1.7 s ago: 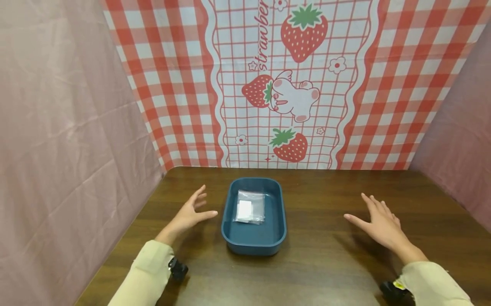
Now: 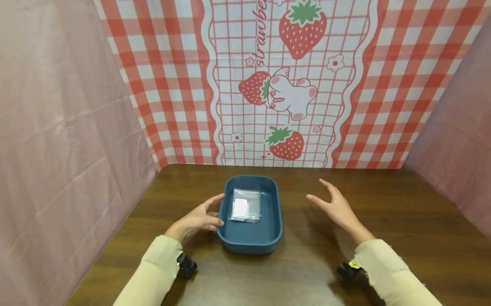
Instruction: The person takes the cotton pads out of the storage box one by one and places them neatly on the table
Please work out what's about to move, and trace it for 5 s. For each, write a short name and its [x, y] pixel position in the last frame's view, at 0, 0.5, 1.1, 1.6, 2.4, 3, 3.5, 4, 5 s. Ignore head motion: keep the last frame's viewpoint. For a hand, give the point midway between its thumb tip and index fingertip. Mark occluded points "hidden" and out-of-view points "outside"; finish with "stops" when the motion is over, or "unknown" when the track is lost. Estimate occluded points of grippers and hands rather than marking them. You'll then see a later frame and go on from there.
cotton pad in clear plastic bag: [246, 205] [246, 205] [246, 205] [246, 205] [246, 205] [242, 205] [242, 202] [245, 194] [275, 189]
right hand: [319, 186] [305, 179] [285, 172] [271, 168] [247, 185] [244, 205] [244, 202] [245, 194] [275, 188]

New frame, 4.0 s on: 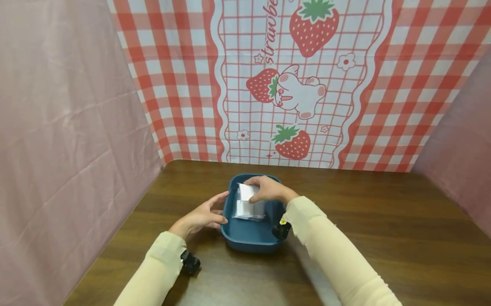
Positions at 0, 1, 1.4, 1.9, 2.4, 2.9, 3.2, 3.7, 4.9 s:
cotton pad in clear plastic bag: [250, 192] [283, 188] [302, 197] [312, 211] stops
right hand: [251, 193] [281, 188] [303, 196] [312, 210] [313, 217] [313, 216] [312, 210] [305, 199] [279, 178]

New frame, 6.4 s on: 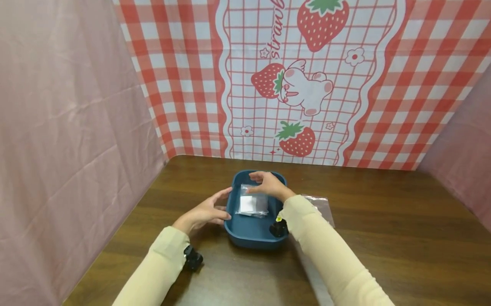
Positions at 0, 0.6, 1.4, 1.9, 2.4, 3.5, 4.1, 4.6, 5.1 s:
cotton pad in clear plastic bag: [252, 201] [250, 201] [250, 197] [250, 188] [258, 188] [304, 224] [322, 247] [326, 256] [324, 257]
right hand: [252, 183] [248, 201] [247, 194] [248, 187] [256, 187] [299, 222] [315, 247] [321, 256] [320, 261]

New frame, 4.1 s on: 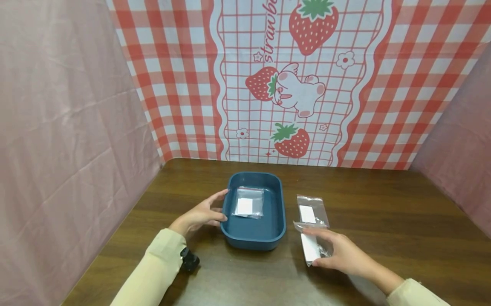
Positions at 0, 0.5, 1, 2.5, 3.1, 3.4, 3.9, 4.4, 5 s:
cotton pad in clear plastic bag: [315, 245] [318, 252] [316, 254] stops
right hand: [309, 245] [315, 255] [314, 259] [299, 223] [287, 208] [281, 202] [267, 190] [254, 180] [250, 171]

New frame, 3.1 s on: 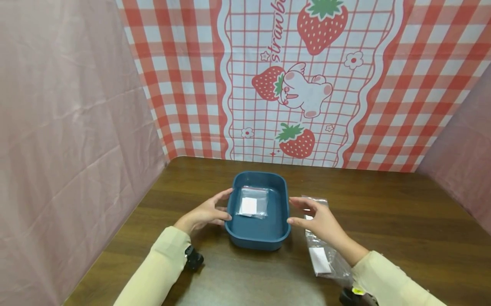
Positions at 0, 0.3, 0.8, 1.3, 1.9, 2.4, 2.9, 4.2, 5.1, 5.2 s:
cotton pad in clear plastic bag: [253, 202] [253, 202] [253, 202] [253, 202] [253, 202] [253, 202] [251, 202] [252, 189] [268, 198] [271, 198]
right hand: [293, 209] [286, 202] [272, 190] [259, 180] [255, 170] [250, 185] [250, 203] [252, 189] [269, 198] [271, 198]

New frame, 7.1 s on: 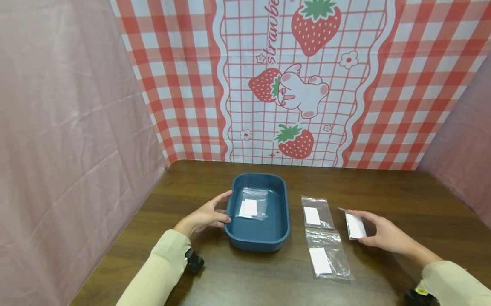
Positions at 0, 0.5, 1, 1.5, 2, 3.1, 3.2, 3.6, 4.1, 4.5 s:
cotton pad in clear plastic bag: [357, 225] [349, 219] [347, 215] [351, 215] stops
right hand: [355, 225] [349, 219] [347, 218] [346, 214] [343, 208] [322, 198] [319, 197] [307, 192] [293, 186] [283, 179]

